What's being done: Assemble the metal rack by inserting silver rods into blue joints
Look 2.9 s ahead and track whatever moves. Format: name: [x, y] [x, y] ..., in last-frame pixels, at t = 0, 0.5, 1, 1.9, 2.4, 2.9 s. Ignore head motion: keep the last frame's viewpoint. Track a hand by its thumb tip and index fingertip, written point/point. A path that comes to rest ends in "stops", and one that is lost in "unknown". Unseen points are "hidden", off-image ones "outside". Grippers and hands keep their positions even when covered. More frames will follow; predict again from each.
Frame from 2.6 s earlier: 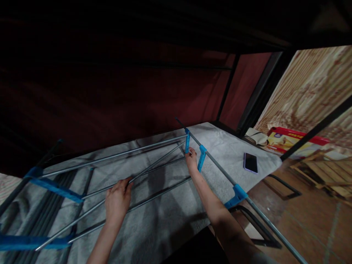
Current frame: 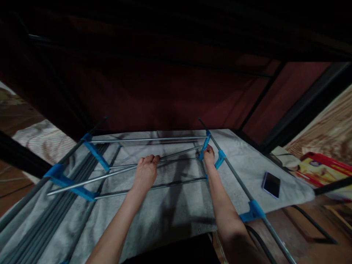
silver metal rod: [143, 164] [147, 152] [146, 161] [146, 162] [143, 160] [152, 160]
left hand: [155, 164]/[160, 158] [160, 153]/[164, 148] [158, 161]/[164, 155] [165, 162]/[170, 158] [151, 160]/[154, 157] [158, 160]/[161, 158]

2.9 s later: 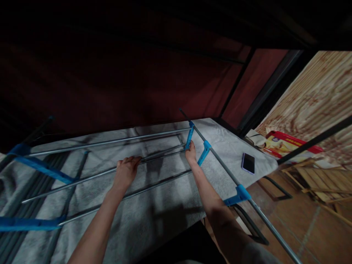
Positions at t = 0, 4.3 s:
metal rack frame with blue joints: [144, 189] [135, 197]
left hand: [139, 163]/[142, 159] [146, 161]/[150, 157]
right hand: [186, 151]/[190, 141] [177, 156]/[177, 145]

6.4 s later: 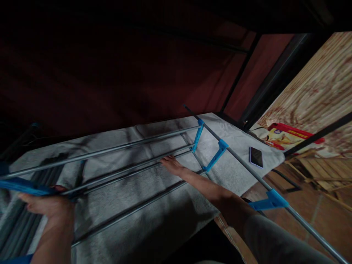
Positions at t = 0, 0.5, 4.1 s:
silver metal rod: [151, 165] [140, 173] [130, 176]
right hand: [163, 165]/[161, 165] [139, 181]/[128, 179] [33, 209]/[54, 199]

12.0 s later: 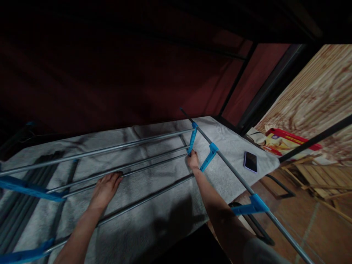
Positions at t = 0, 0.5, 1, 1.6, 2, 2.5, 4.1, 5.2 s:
silver metal rod: [139, 169] [138, 171] [138, 173] [139, 171] [139, 172] [137, 172] [134, 177] [132, 178]
left hand: [122, 179]/[123, 175] [118, 181]/[118, 180] [118, 182]/[120, 180] [122, 179]/[121, 177] [122, 178]/[122, 176] [124, 176]/[124, 176] [116, 187]/[115, 187] [94, 201]/[99, 192]

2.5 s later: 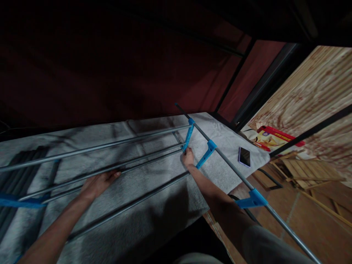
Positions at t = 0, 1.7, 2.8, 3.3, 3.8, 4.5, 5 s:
silver metal rod: [132, 169] [129, 174] [127, 175] [131, 172] [136, 172] [139, 171] [139, 171]
left hand: [118, 173]/[118, 173] [110, 184]/[109, 185] [85, 200]/[91, 191] [34, 224]/[33, 217] [42, 214]/[43, 212] [50, 210]/[54, 209] [50, 210]/[55, 209]

